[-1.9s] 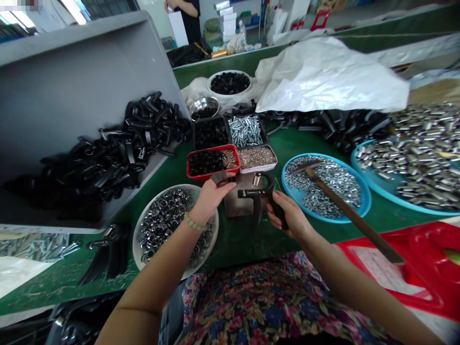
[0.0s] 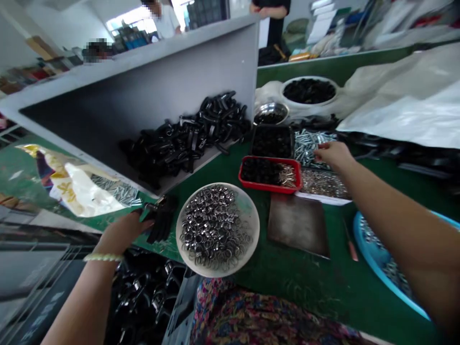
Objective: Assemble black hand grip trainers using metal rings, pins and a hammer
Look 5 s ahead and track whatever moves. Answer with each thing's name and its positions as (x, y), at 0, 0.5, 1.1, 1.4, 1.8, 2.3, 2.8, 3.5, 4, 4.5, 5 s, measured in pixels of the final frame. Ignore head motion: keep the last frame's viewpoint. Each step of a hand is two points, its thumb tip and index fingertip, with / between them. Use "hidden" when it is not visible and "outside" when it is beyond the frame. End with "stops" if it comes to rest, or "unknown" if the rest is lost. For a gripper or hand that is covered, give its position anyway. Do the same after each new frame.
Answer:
silver bolt: hidden (339, 190) (325, 219) (311, 227) (298, 235) (301, 232) (320, 241) outside (395, 252) (339, 246) (351, 232)
small black adjustment knob: hidden hidden (315, 211) (311, 230) (292, 242) (305, 244) (329, 259) outside (405, 275) (349, 262) (366, 256)
small silver eye nut: hidden hidden hidden hidden hidden hidden hidden hidden (388, 239) (335, 236) (337, 216)
left hand: (158, 208)/(147, 208) (270, 153)/(267, 150) (316, 213)/(317, 205) (315, 245)/(317, 227) (295, 248)/(294, 236) (245, 214)/(248, 212) (321, 249)/(315, 230) (392, 249)/(384, 252) (389, 242)/(382, 236) (345, 244)/(346, 240) (344, 218)/(338, 211)
right hand: (314, 140)/(321, 149) (337, 187)/(337, 191) (320, 219)/(316, 213) (311, 243)/(306, 230) (303, 246)/(303, 237) (307, 245)/(307, 242) (335, 271)/(319, 254) outside (410, 282)/(401, 265) (366, 277)/(340, 258) (370, 264)/(359, 247)

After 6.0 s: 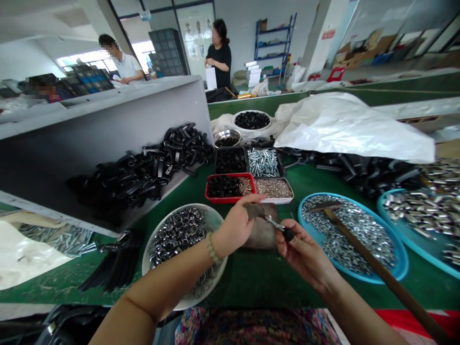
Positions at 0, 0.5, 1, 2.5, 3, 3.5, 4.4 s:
silver bolt: (277, 225) (271, 222) (279, 218) (266, 241) (267, 249) (272, 252) (271, 242)
small black adjustment knob: (288, 234) (280, 231) (287, 227) (272, 247) (274, 260) (278, 259) (279, 250)
small silver eye nut: (270, 219) (267, 218) (275, 214) (264, 234) hidden hidden hidden
black slotted grip handle: hidden hidden (184, 174) (249, 245) (252, 238) (256, 241) (257, 241)
left hand: (256, 215)/(271, 218) (226, 176)/(229, 173) (186, 168)/(188, 165) (265, 231)/(256, 223) (266, 245)/(262, 231) (274, 261)/(266, 233) (271, 246)/(259, 226)
right hand: (287, 236)/(282, 228) (282, 232)/(279, 227) (288, 229)/(286, 224) (275, 250)/(268, 240) (278, 263)/(268, 257) (281, 260)/(275, 245) (281, 250)/(272, 237)

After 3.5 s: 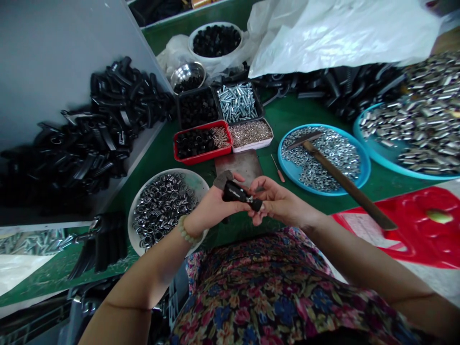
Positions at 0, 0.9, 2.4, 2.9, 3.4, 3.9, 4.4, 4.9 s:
wooden-handled hammer: (344, 182) (344, 182) (344, 182) (344, 182) (338, 178) (287, 186) (350, 170) (363, 173)
silver bolt: (250, 199) (248, 190) hidden hidden hidden hidden hidden hidden
small black adjustment knob: (257, 205) (256, 196) (242, 183) (242, 184) (243, 183) (242, 183) hidden hidden
black slotted grip handle: (232, 194) (234, 192) (238, 175) (240, 176) (240, 174) (238, 175) (241, 166) (241, 166)
small copper-coloured pin: hidden hidden (216, 130) (243, 165) hidden hidden hidden hidden
left hand: (253, 208)/(242, 183) (248, 194)/(235, 177) (239, 184)/(241, 166) (242, 186)/(239, 169) (240, 185)/(240, 170) (240, 185)/(238, 169) (235, 158)/(247, 158) (253, 158)/(235, 148)
right hand: (259, 206)/(254, 191) (258, 197)/(248, 185) (224, 136)/(221, 136) (245, 164)/(246, 166) (294, 151)/(300, 146) (259, 166)/(253, 160) (330, 147)/(331, 144) (362, 129)/(359, 128)

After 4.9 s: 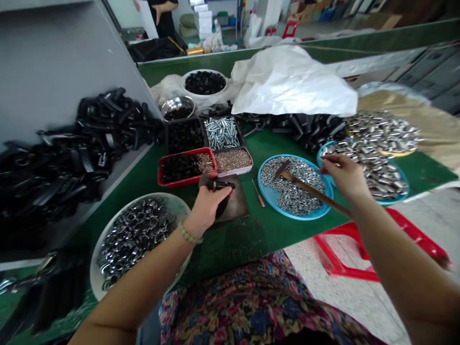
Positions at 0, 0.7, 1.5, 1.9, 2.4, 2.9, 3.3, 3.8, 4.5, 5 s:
black slotted grip handle: (222, 195) (216, 207) (215, 204) (211, 198) (215, 195) (205, 193) (209, 212) (209, 238) (213, 239) (216, 213)
silver coil spring: (323, 160) (230, 189) (224, 188) (226, 191) (224, 188) (203, 177) (201, 181) (215, 196) (218, 201) (229, 206)
black hooked grip handle: hidden hidden hidden hidden hidden hidden (259, 155) (247, 226) (235, 234) (216, 196)
left hand: (232, 188)/(217, 177) (213, 186)/(210, 186) (210, 183)/(210, 184) (226, 201)/(213, 177) (229, 196)/(226, 184) (204, 186)/(201, 186) (202, 187)/(204, 193) (216, 205)/(217, 205) (220, 207)/(218, 205) (214, 205)/(214, 207)
right hand: (318, 163)/(317, 162) (231, 186)/(234, 190) (225, 187)/(229, 188) (223, 192)/(224, 191) (223, 189)/(222, 186) (249, 119)/(252, 122) (247, 150)/(253, 146) (220, 190)/(229, 205) (224, 192)/(227, 208) (204, 165)/(204, 164)

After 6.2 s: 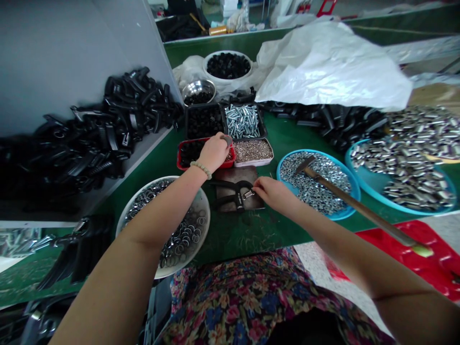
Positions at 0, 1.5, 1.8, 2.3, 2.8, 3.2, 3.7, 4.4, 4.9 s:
wooden-handled hammer: (353, 202) (305, 217) (282, 213) (333, 208) (310, 210) (314, 184) (346, 201) stops
black slotted grip handle: (228, 199) (237, 201) (236, 200) (236, 197) (237, 198) (230, 190) (229, 200) stops
silver coil spring: (248, 194) (250, 191) (247, 193) (249, 191) (249, 190) (244, 181) (237, 182) stops
black hooked grip handle: (233, 185) (237, 184) (232, 185) (238, 183) (238, 182) (246, 200) stops
small metal rivet cap: hidden hidden hidden hidden hidden hidden (253, 143) (239, 174) (239, 176)
left hand: (227, 146)/(227, 146) (234, 200)/(238, 188) (234, 199)/(234, 183) (233, 200)/(234, 178) (232, 200)/(238, 184) (236, 192)/(233, 198) (250, 145)/(248, 147) (248, 138)/(250, 141) (226, 187)/(227, 188)
right hand: (255, 187)/(254, 190) (273, 193)/(268, 188) (258, 194)/(252, 187) (299, 179)/(295, 172) (276, 184)/(273, 176) (274, 157)/(274, 153) (257, 148)/(253, 146) (241, 175)/(238, 176) (240, 177)/(239, 177)

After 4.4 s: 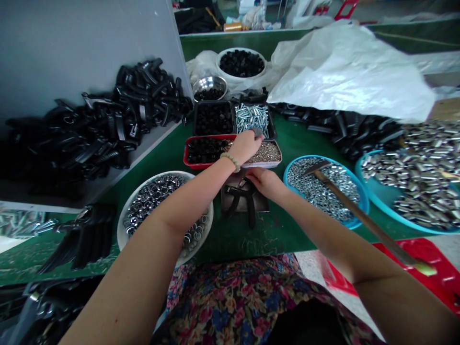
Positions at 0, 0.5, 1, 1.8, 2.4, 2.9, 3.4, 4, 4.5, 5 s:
wooden-handled hammer: (361, 215) (361, 215) (361, 215) (361, 215) (361, 215) (361, 215) (361, 215) (305, 218) (299, 215) (294, 229)
small awl with reddish handle: hidden hidden hidden (281, 198) (253, 197) (249, 194) (277, 181) stops
left hand: (258, 139)/(260, 142) (232, 187)/(233, 188) (239, 190)/(238, 191) (238, 202)/(241, 193) (238, 203)/(241, 193) (238, 203)/(241, 194) (239, 205)/(241, 193) (240, 204)/(242, 194) (240, 205)/(243, 195) (253, 150)/(250, 151)
right hand: (248, 176)/(244, 177) (246, 178)/(245, 178) (250, 184)/(245, 185) (279, 200)/(276, 199) (256, 191)/(256, 193) (253, 191)/(253, 192) (303, 190)/(308, 178) (278, 198)/(271, 180) (271, 194)/(265, 179) (273, 209)/(265, 194)

